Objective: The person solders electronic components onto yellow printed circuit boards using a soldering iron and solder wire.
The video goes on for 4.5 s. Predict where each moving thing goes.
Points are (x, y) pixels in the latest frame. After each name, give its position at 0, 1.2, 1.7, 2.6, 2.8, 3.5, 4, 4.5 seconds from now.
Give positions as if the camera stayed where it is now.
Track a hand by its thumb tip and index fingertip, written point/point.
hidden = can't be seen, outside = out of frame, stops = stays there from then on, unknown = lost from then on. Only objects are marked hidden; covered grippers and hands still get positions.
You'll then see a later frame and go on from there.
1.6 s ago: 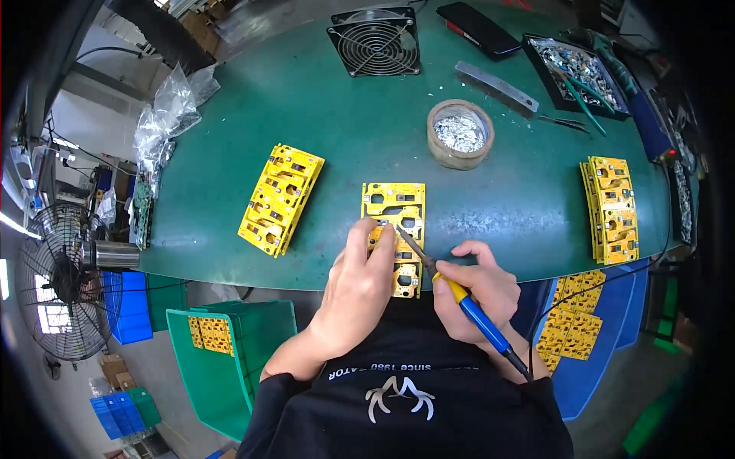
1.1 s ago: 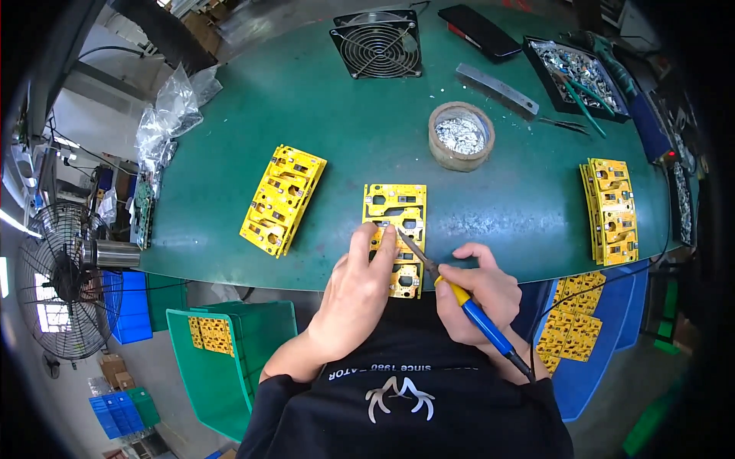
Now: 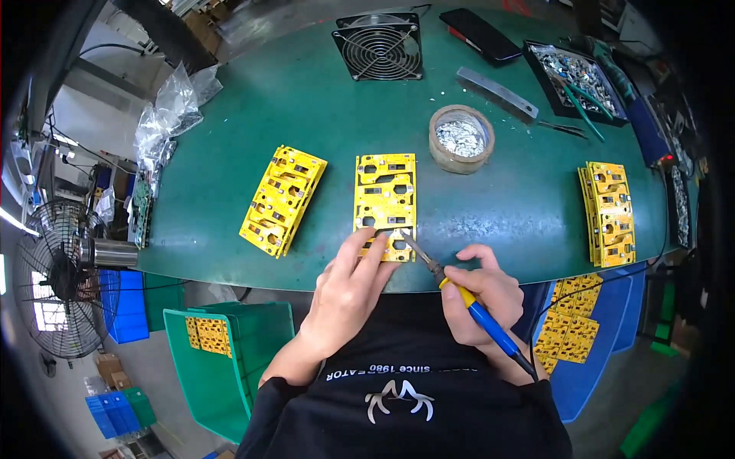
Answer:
blue and yellow soldering iron: (472, 304) (463, 315) (464, 316) (463, 316) (461, 315) (458, 322) (470, 316) (472, 317)
left hand: (394, 269)/(385, 240) (383, 270)/(382, 261) (384, 270)/(385, 262) (383, 267)/(383, 261) (384, 269)/(384, 260) (361, 281)/(380, 247) (364, 278)/(380, 245) (386, 273)/(386, 255)
right hand: (444, 285)/(446, 272) (436, 296)/(436, 284) (439, 297)/(439, 285) (433, 295)/(434, 285) (432, 295)/(434, 285) (431, 301)/(433, 292) (442, 297)/(443, 287) (444, 297)/(446, 287)

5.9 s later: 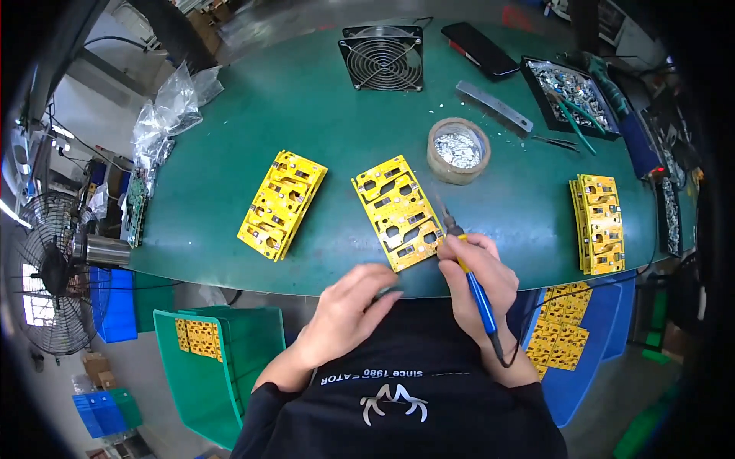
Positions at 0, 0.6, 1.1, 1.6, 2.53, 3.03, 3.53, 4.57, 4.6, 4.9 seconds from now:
blue and yellow soldering iron: (469, 273) (425, 247) (590, 278) (621, 268) (489, 249) (484, 239) (478, 247) (433, 267) (433, 268) (482, 253)
yellow circuit board: (399, 212) (399, 213) (552, 211) (599, 218) (606, 219) stops
yellow circuit board: (280, 204) (280, 204) (280, 204) (280, 204) (280, 204) (287, 210) (274, 217) (384, 241) stops
short piece of solder wire: (386, 290) (366, 277) (364, 270) (363, 269) hidden hidden hidden hidden hidden (341, 252)
left hand: (391, 292)/(391, 276) (365, 280)/(363, 275) (360, 275)/(358, 274) (358, 273)/(355, 272) (292, 266)/(249, 227) (296, 275)/(257, 240) (285, 277)/(240, 250) (366, 295)/(356, 272) (364, 294)/(355, 273) (344, 264)/(336, 259)
right hand: (433, 266)/(448, 238) (395, 270)/(422, 214) (544, 278)/(598, 232) (593, 259)/(632, 229) (470, 253)/(476, 224) (465, 240)/(471, 214) (455, 248)/(462, 222) (412, 276)/(417, 241) (413, 276)/(417, 242) (456, 249)/(466, 220)

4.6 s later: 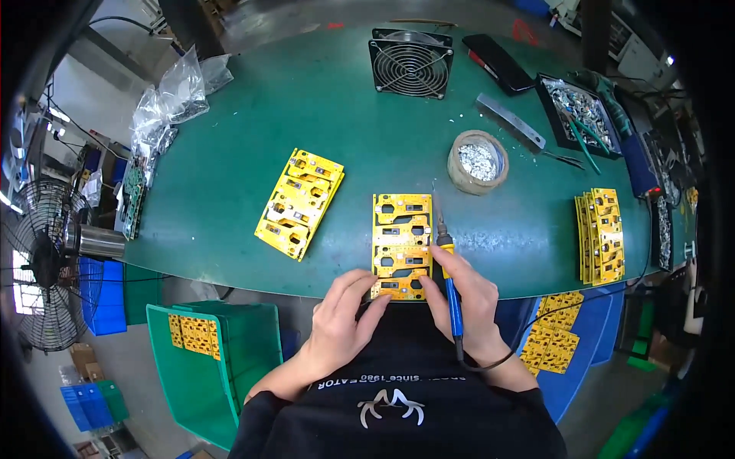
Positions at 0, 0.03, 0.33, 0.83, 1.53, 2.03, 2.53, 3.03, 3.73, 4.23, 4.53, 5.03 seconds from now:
blue and yellow soldering iron: (449, 273) (449, 274) (496, 261) (495, 290) (474, 298) (471, 298) (476, 303) (508, 249) (474, 324) (470, 322) (467, 323) (463, 328)
yellow circuit board: (402, 246) (402, 246) (402, 245) (402, 245) (402, 245) (400, 245) (397, 246) (394, 218) stops
short piece of solder wire: hidden hidden (360, 255) (384, 242) (395, 241) hidden hidden hidden (394, 270) (397, 269) hidden hidden
left hand: (380, 298)/(373, 276) (379, 297)/(372, 277) (362, 267)/(355, 263) (386, 255)/(390, 241) (394, 259)/(398, 245) (389, 259)/(397, 237) (377, 280)/(393, 238) (385, 234)/(389, 214) (388, 284)/(393, 271) (390, 283)/(394, 274) (386, 282)/(392, 269) (369, 294)/(389, 261)
right hand: (427, 280)/(436, 248) (427, 281)/(437, 248) (471, 256)/(485, 231) (470, 275)/(484, 252) (451, 284)/(454, 270) (444, 286)/(448, 272) (450, 287)/(455, 275) (489, 239)/(502, 214) (447, 310)/(453, 300) (447, 308)/(448, 298) (444, 310)/(447, 299) (439, 313)/(444, 305)

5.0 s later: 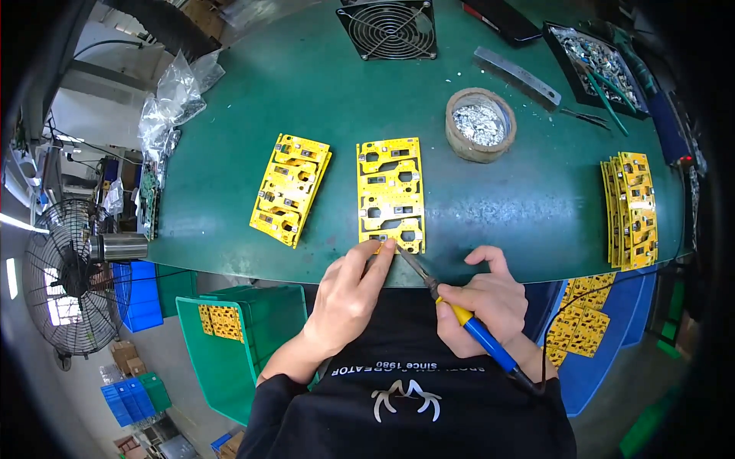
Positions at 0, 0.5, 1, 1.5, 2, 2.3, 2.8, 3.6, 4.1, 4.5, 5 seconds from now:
blue and yellow soldering iron: (466, 319) (496, 310) (510, 298) (502, 298) (524, 235) (502, 285) (489, 291) (484, 294) (479, 300) (493, 298) (487, 310)
yellow circuit board: (390, 194) (389, 197) (404, 215) (400, 220) (406, 230) (406, 230) (406, 230) (406, 230) (405, 230) (400, 218) (391, 190)
short piece of solder wire: hidden hidden hidden hidden (369, 248) (384, 236) (407, 215) (407, 223) hidden hidden hidden
left hand: (372, 277)/(389, 242) (384, 277)/(398, 246) (398, 203)/(401, 183) (367, 223)/(359, 213) (369, 253)/(359, 249) (392, 248)/(398, 234) (402, 243)/(408, 223) (402, 241)/(408, 227) (395, 249)/(402, 222) (385, 250)/(398, 210) (373, 239)/(373, 228)
right hand: (442, 300)/(444, 293) (470, 292)/(475, 281) (489, 283)/(494, 268) (482, 280)/(486, 264) (504, 221)/(514, 198) (477, 262)/(481, 247) (464, 273)/(467, 258) (458, 274)/(459, 262) (455, 279)/(456, 268) (468, 277)/(470, 266) (461, 290)/(463, 280)

